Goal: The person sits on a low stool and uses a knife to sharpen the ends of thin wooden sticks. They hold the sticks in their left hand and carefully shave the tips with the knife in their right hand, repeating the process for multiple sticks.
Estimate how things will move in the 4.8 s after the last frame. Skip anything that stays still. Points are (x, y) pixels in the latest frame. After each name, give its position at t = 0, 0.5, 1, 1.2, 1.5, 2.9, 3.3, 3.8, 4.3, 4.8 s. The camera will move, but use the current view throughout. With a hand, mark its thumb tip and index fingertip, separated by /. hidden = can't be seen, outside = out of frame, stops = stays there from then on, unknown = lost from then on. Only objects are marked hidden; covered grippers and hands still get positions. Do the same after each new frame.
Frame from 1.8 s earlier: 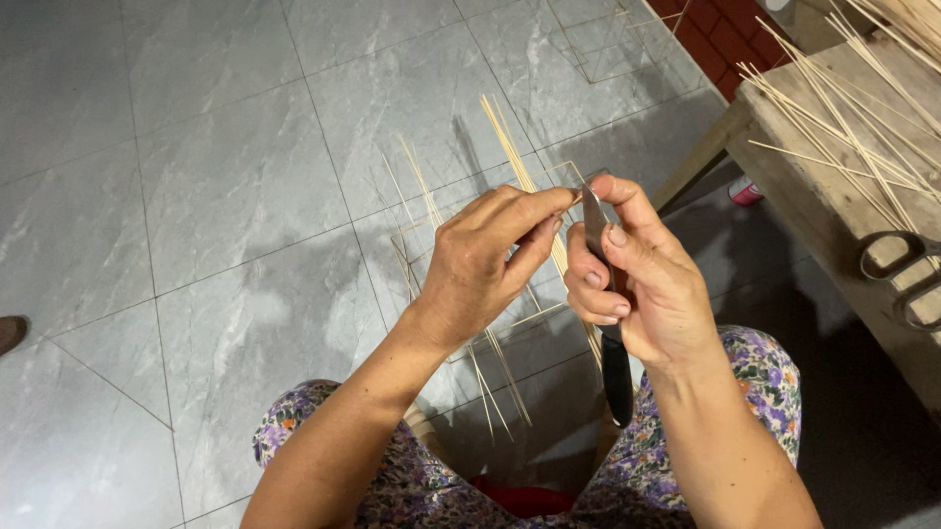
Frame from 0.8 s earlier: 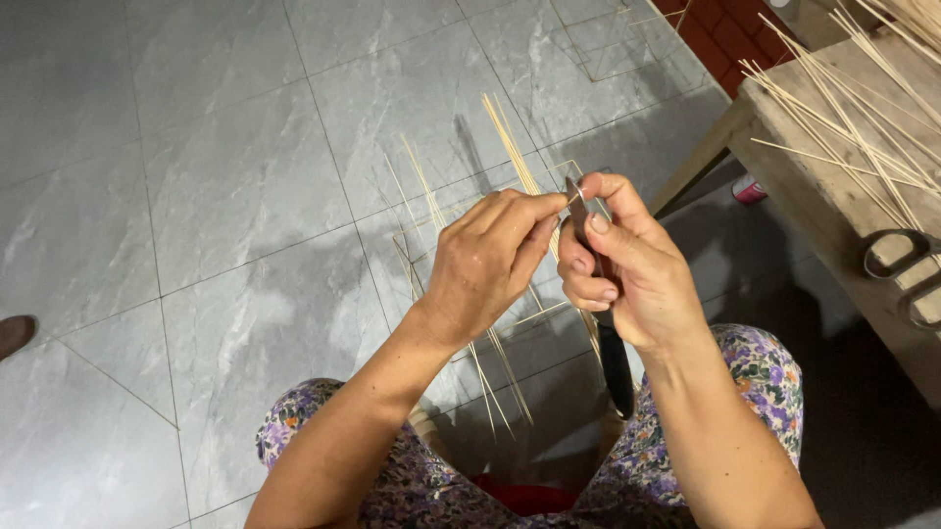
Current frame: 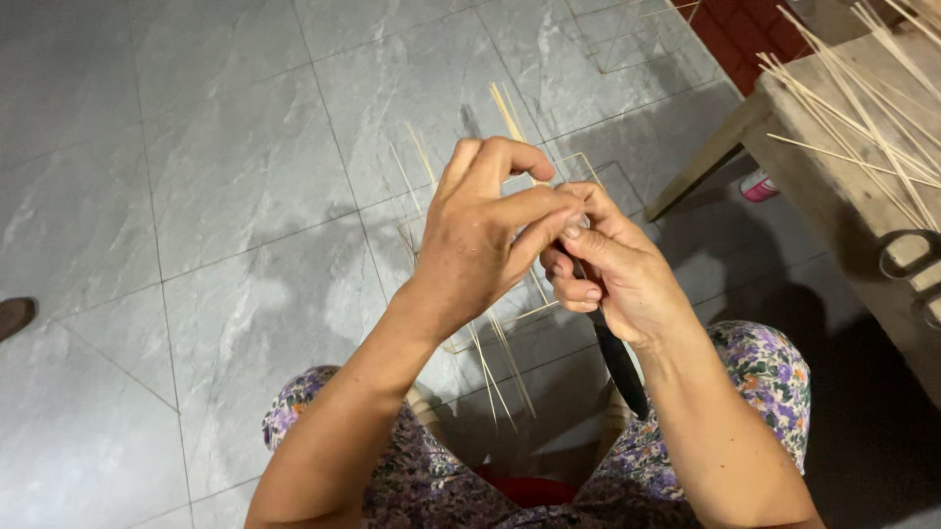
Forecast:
black-handled knife: (595, 309) (544, 328) (535, 314) (534, 314) (610, 255) hidden (539, 402) (528, 378) (628, 283) (610, 281)
thin bamboo stick: (570, 215) (526, 195) (430, 187) (478, 214) (577, 247) hidden hidden hidden (355, 174) (474, 279)
left hand: (573, 221)/(575, 199) (536, 143)/(542, 149) (375, 59)/(385, 74) (519, 171)/(517, 162) (666, 363)/(687, 352) (329, 211)/(322, 207) (367, 310)/(363, 311) (404, 361)/(401, 364) (367, 182)/(361, 172) (510, 340)/(497, 325)
right hand: (569, 221)/(557, 209) (492, 261)/(482, 240) (487, 264)/(471, 257) (506, 239)/(483, 261) (576, 219)/(566, 235) (508, 319)/(511, 318) (506, 339)/(490, 351) (507, 369)/(500, 370) (615, 258)/(607, 256) (596, 260)/(600, 256)

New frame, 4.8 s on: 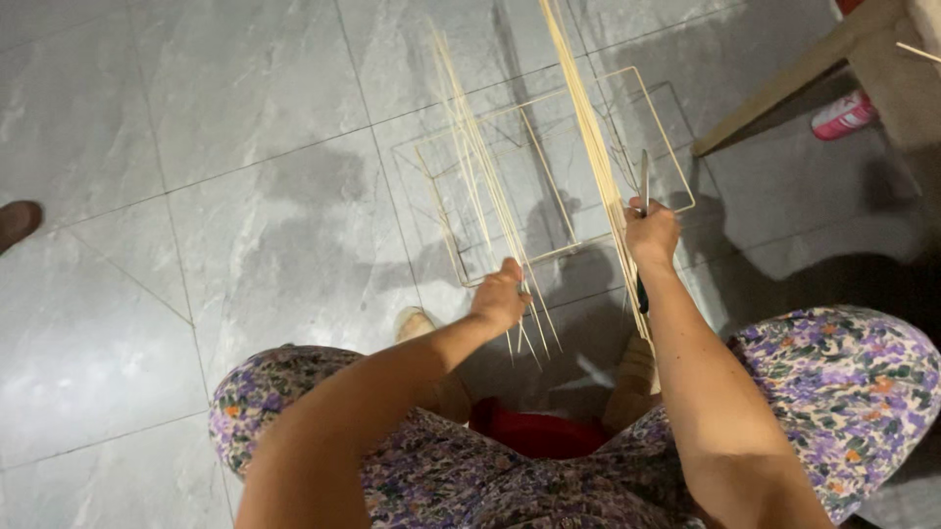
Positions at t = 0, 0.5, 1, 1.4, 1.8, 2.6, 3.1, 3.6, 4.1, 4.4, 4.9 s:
black-handled knife: (644, 235) (642, 232) (655, 238) (671, 223) (693, 175) (665, 190) (643, 231) stops
thin bamboo stick: hidden hidden hidden (644, 190) (663, 197) (587, 141) (601, 135) stops
left hand: (528, 295)/(515, 279) (526, 290)/(512, 269) (555, 224)/(547, 198) (544, 202)/(534, 182) (595, 245)/(640, 217) (581, 142)/(610, 75) (588, 159)/(613, 99) (587, 157)/(613, 108) (588, 157)/(615, 109) (583, 155)/(614, 108) (586, 161)/(613, 116)
right hand: (631, 211)/(635, 206) (627, 208)/(635, 212) (638, 207)/(647, 212) (645, 195)/(650, 192) (664, 143)/(662, 142) (687, 155)/(669, 68) (659, 195)/(632, 117) (657, 195)/(630, 122) (658, 193)/(633, 124) stops

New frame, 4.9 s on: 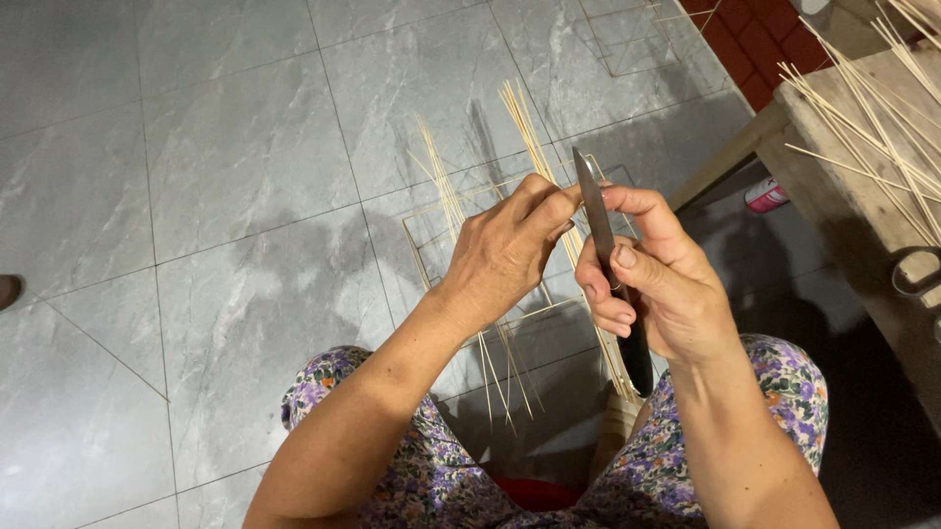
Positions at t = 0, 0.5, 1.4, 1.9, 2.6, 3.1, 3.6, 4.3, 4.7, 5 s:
black-handled knife: (612, 275) (611, 276) (621, 270) (624, 271) (605, 241) (643, 242) (615, 241) (600, 262) (585, 260) (627, 245)
thin bamboo stick: (578, 206) (578, 205) (586, 201) (600, 199) (618, 172) (635, 183) (608, 194) (584, 223) (569, 234) (596, 223)
left hand: (565, 222)/(585, 188) (546, 221)/(584, 196) (574, 225)/(591, 202) (580, 225)/(575, 217) (518, 193)/(550, 213) (521, 303)/(519, 349) (516, 294)/(544, 308) (548, 263)/(557, 296) (551, 256)/(565, 281) (547, 282)/(551, 311)
right hand: (624, 247)/(600, 200) (620, 245)/(596, 204) (635, 237)/(614, 189) (633, 232)/(611, 187) (602, 251)/(593, 212) (624, 230)/(628, 176) (599, 242)/(605, 193) (584, 251)/(579, 219) (574, 258)/(572, 223) (619, 224)/(620, 194)

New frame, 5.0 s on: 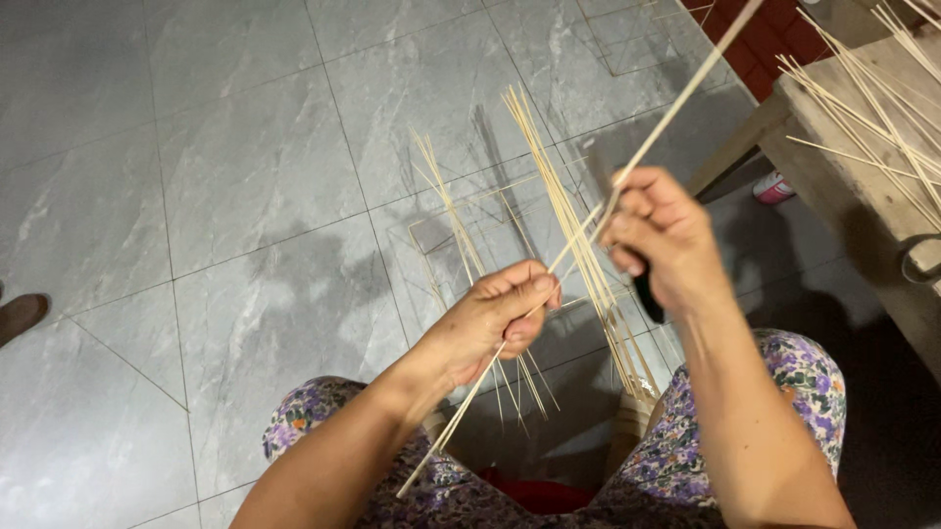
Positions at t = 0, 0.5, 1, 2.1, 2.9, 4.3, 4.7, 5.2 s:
black-handled knife: (625, 238) (621, 243) (638, 232) (656, 190) (897, 191) (603, 268) (574, 301) (581, 240)
thin bamboo stick: (595, 217) (599, 218) (608, 217) (591, 205) (488, 300) hidden hidden hidden
thin bamboo stick: hidden hidden hidden hidden hidden (461, 129) (412, 144) (542, 215)
left hand: (544, 279)/(549, 307) (561, 244)/(582, 269) (558, 272)/(566, 303) (534, 251)/(554, 269) (362, 161)/(381, 153) (512, 189)/(513, 173) (409, 143)/(405, 118) (471, 225)/(476, 187)
right hand: (616, 217)/(615, 187) (607, 223)/(607, 192) (634, 208)/(630, 180) (633, 191)/(643, 145) (937, 137)/(914, 125) (555, 226)/(550, 221) (520, 269)/(522, 271) (542, 210)/(540, 218)

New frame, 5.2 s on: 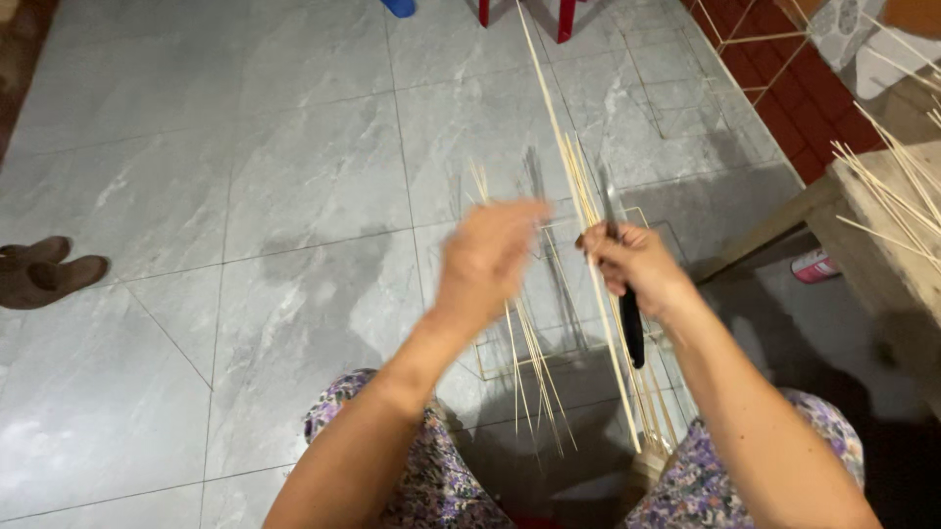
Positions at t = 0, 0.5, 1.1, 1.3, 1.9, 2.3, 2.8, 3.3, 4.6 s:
black-handled knife: (620, 272) (641, 271) (635, 305) (633, 308) (633, 307) (633, 307) (632, 310) (626, 300) (633, 300)
thin bamboo stick: (587, 242) (620, 273) (599, 230) (597, 227) (597, 232) (600, 231) (601, 231) (608, 232) (598, 225)
left hand: (528, 239)/(542, 203) (617, 325)/(657, 318) (602, 236)/(612, 202) (603, 237)/(615, 202) (601, 237)/(608, 217) (587, 239)/(620, 197) (584, 239)/(621, 199) (583, 233)/(592, 230) (601, 237)/(605, 201)
right hand: (588, 238)/(584, 245) (613, 209)/(595, 224) (646, 271)/(617, 221) (639, 277)/(611, 229) (637, 278)/(616, 225) (632, 277)/(612, 230) (630, 276)/(608, 231) (622, 255)/(607, 218) (634, 266)/(610, 204)

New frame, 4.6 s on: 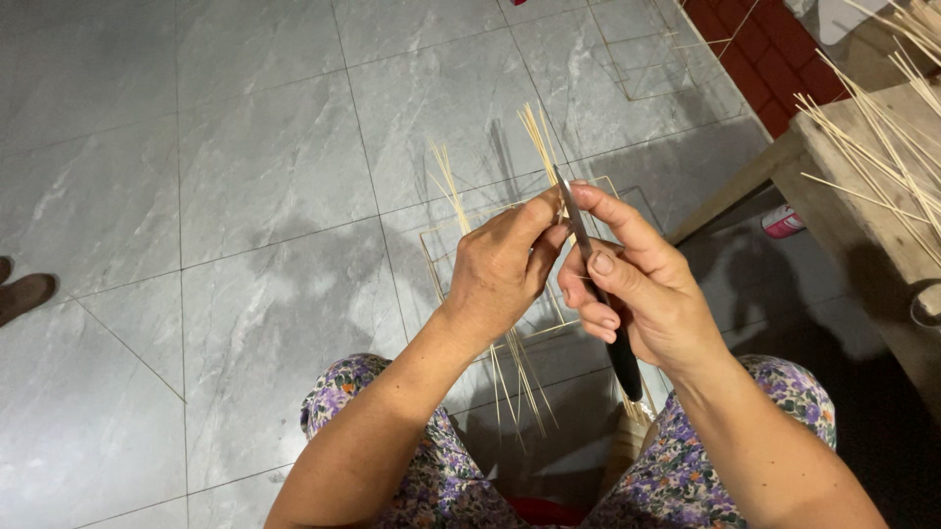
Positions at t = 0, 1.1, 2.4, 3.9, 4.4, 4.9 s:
black-handled knife: (601, 288) (600, 283) (591, 286) (589, 278) (582, 272) (576, 269)
thin bamboo stick: (562, 215) (563, 210) (555, 225) (550, 222) (541, 203) (545, 217)
left hand: (566, 226)/(566, 189) (556, 213)/(547, 199) (553, 227)/(549, 221) (541, 206)/(535, 212) (530, 199)/(524, 203) (543, 206)/(536, 203)
right hand: (599, 254)/(572, 191) (604, 236)/(580, 199) (586, 243)/(558, 202) (591, 235)/(562, 209) (563, 240)/(553, 197) (560, 242)/(558, 192)

